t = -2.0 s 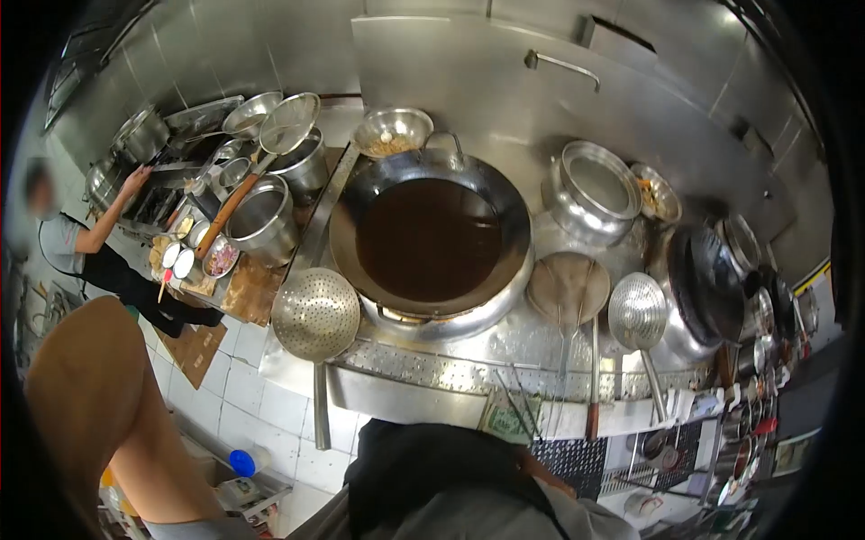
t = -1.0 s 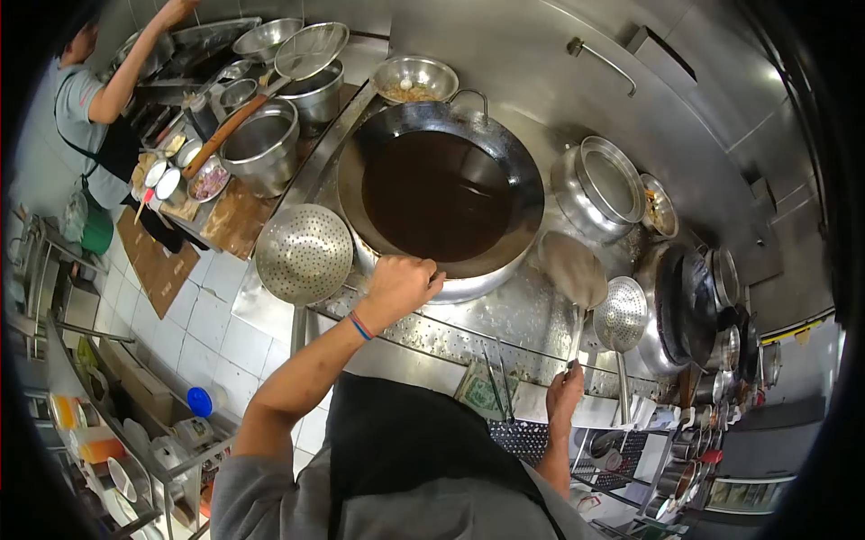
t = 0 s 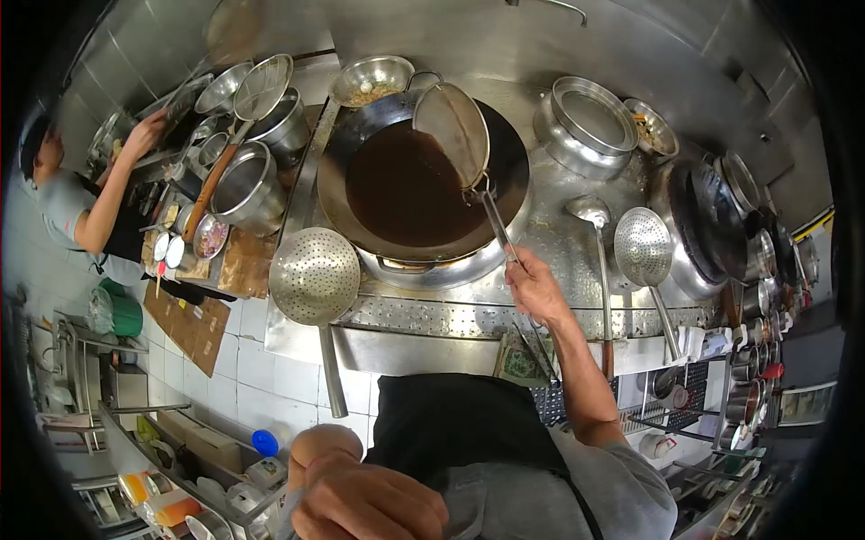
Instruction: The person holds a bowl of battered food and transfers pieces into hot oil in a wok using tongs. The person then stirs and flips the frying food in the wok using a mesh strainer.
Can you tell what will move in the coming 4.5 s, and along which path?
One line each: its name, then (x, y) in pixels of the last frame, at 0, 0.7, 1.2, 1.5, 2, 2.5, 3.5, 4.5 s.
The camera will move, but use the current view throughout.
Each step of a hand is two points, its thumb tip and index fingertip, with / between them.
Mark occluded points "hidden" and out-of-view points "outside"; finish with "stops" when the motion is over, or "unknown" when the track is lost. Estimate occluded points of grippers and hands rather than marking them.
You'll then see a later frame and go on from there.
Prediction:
fine mesh strainer: (451, 136) (414, 163) (392, 167) (485, 108) (458, 137) (411, 165) (515, 104) (397, 193)
right hand: (510, 265)/(504, 250) (479, 292)/(466, 281) (474, 300)/(460, 287) (514, 267)/(511, 248) (513, 278)/(509, 263) (488, 300)/(476, 287) (545, 260)/(542, 244) (496, 325)/(480, 311)

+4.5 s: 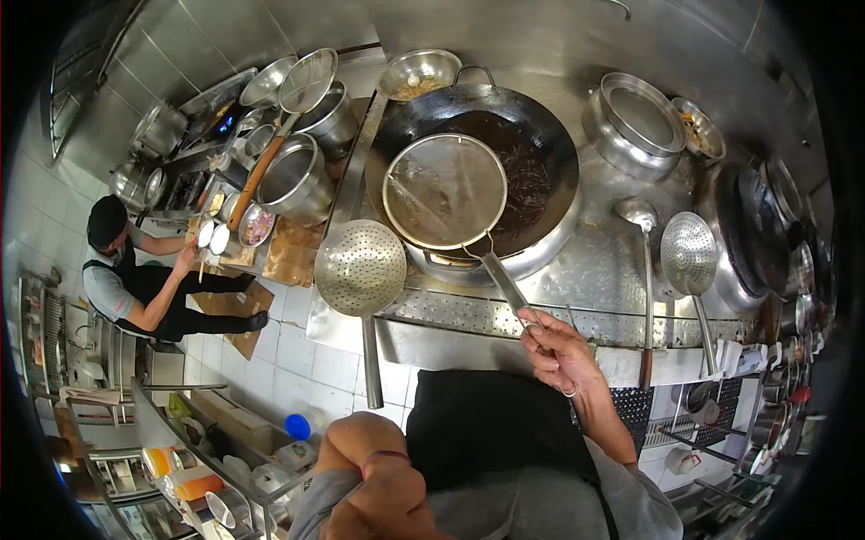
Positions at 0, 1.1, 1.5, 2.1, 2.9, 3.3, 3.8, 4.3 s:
fine mesh strainer: (445, 192) (451, 149) (397, 151) (709, 47) (708, 124) (615, 241) (615, 285) (608, 298)
left hand: outside outside (278, 531)/(259, 526) outside (548, 454)/(553, 454) (447, 475)/(448, 465) (525, 430)/(529, 425) (570, 428)/(572, 417)
right hand: (538, 328)/(524, 312) (520, 245)/(510, 236) (495, 248)/(480, 236) (718, 190)/(715, 172) (702, 209)/(709, 197) (619, 390)/(634, 371) (591, 406)/(609, 385) (593, 394)/(602, 381)

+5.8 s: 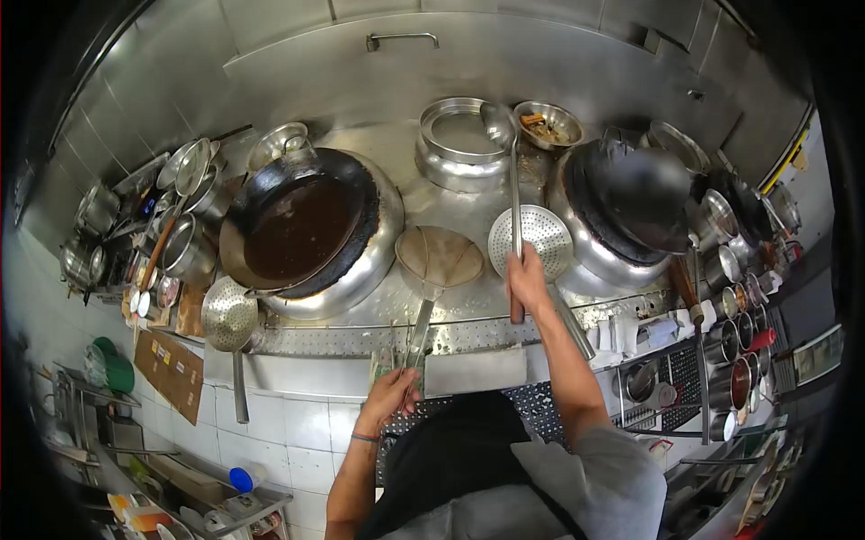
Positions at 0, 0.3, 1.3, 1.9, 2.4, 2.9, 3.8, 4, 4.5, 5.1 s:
fine mesh strainer: (439, 258) (446, 251) (404, 275) (409, 287) (402, 284) (412, 278) (440, 257) (439, 257) (441, 257) (447, 263)
steel ladle with wooden grip: (514, 182) (504, 141) (482, 120) (477, 147) (517, 171) (529, 215) (482, 253) (482, 253) (481, 255) (490, 270)
perforated steel skimmer: (531, 240) (531, 240) (531, 240) (531, 240) (531, 240) (531, 240) (529, 247) (544, 256) stops
left hand: (412, 371)/(418, 379) (424, 380)/(431, 392) (404, 435)/(415, 444) (394, 442)/(402, 454) (377, 432)/(381, 446) (374, 420)/(377, 436) (454, 386)/(447, 383) (455, 389)/(448, 384) (456, 386)/(452, 385) (474, 399)/(473, 399)
right hand: (510, 254)/(512, 251) (499, 171)/(498, 179) (472, 146)/(472, 152) (494, 156)/(495, 160) (545, 201)/(538, 205) (565, 281)/(562, 280) (563, 322)/(573, 303) (581, 326)/(590, 307) (475, 326)/(488, 308) (502, 347)/(506, 321)

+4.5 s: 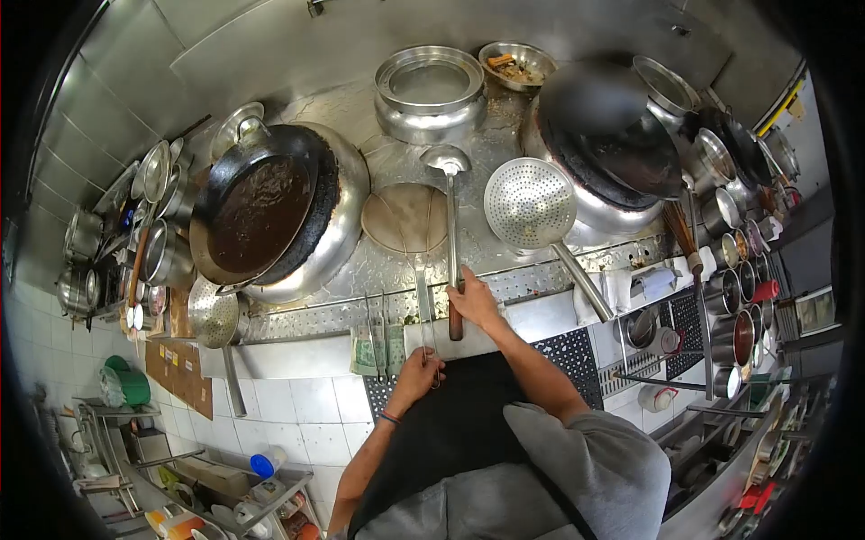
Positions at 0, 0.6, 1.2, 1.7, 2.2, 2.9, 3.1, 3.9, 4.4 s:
steel ladle with wooden grip: (451, 212) (463, 228) (471, 248) stops
left hand: (437, 357)/(435, 354) (458, 368)/(457, 367) (450, 405)/(441, 404) (482, 465)/(477, 467) outside (566, 472)/(570, 467) (566, 481)/(568, 478) (586, 464)/(588, 461) (605, 459)/(606, 457)
right hand: (451, 290)/(464, 269) (482, 311)/(484, 283) (443, 325)/(438, 316) (448, 426)/(439, 419) (477, 475)/(469, 472) (415, 451)/(408, 450) (429, 444)/(422, 445) (463, 441)/(457, 443) (490, 446)/(484, 444)

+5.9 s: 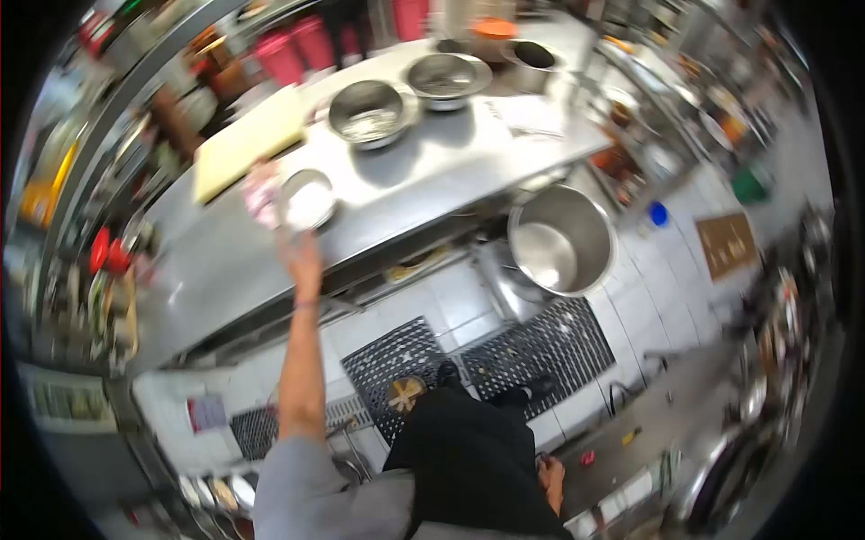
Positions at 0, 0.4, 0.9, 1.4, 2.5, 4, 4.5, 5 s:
metal tongs: (668, 471) (668, 471) (668, 471) (668, 471) (668, 471) (782, 435) (779, 431) (769, 429)
small steel bowl of battered food: (305, 201) (305, 215) (540, 268) (678, 379) (752, 353) (771, 415) (769, 422) (761, 417)
left hand: (315, 239)/(299, 231) (305, 244)/(297, 233) (525, 285)/(523, 286) (687, 376)/(686, 371) (750, 333)/(749, 333) (766, 397)/(767, 396) (766, 401)/(768, 398) (761, 397)/(762, 394)
right hand: (540, 461)/(542, 459) (572, 439)/(576, 433) (667, 466)/(668, 462) (670, 480)/(668, 479) (660, 473)/(653, 487) (768, 454)/(772, 453) (767, 452)/(769, 452) (756, 451)/(757, 453)

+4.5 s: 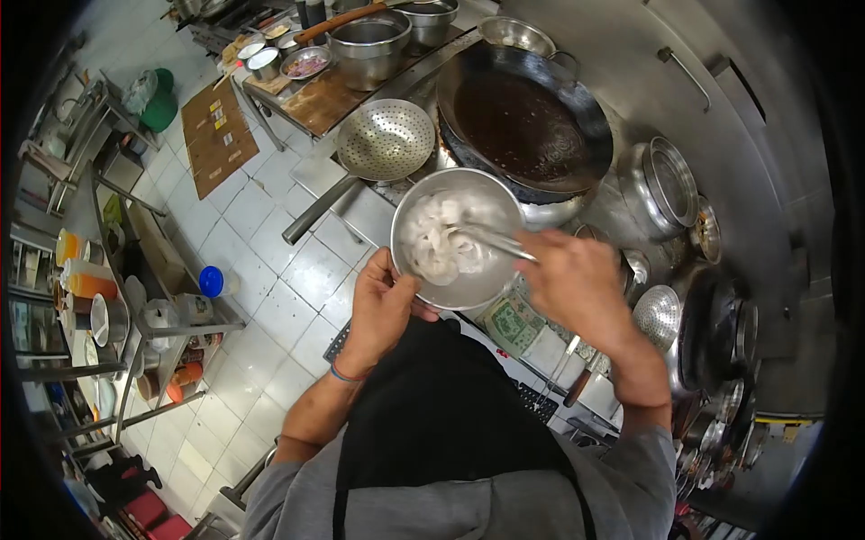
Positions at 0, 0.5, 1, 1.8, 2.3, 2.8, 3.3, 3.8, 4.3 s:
metal tongs: (492, 240) (481, 275) (494, 249) (470, 268) (477, 269) (498, 251) (500, 229) (491, 226) (502, 243)
left hand: (412, 272)/(405, 272) (403, 274)/(397, 275) (419, 274)/(415, 277) (420, 269)/(422, 263) (419, 269)/(423, 254) (415, 270)/(418, 255) (416, 268)/(419, 257) (425, 269)/(426, 258) (414, 263)/(409, 261)
right hand: (537, 270)/(536, 237) (526, 297)/(527, 277) (540, 283)/(534, 260) (510, 300)/(500, 267) (517, 295)/(507, 264) (526, 275)/(526, 249) (532, 261)/(530, 235) (538, 261)/(525, 234) (554, 275)/(542, 243)

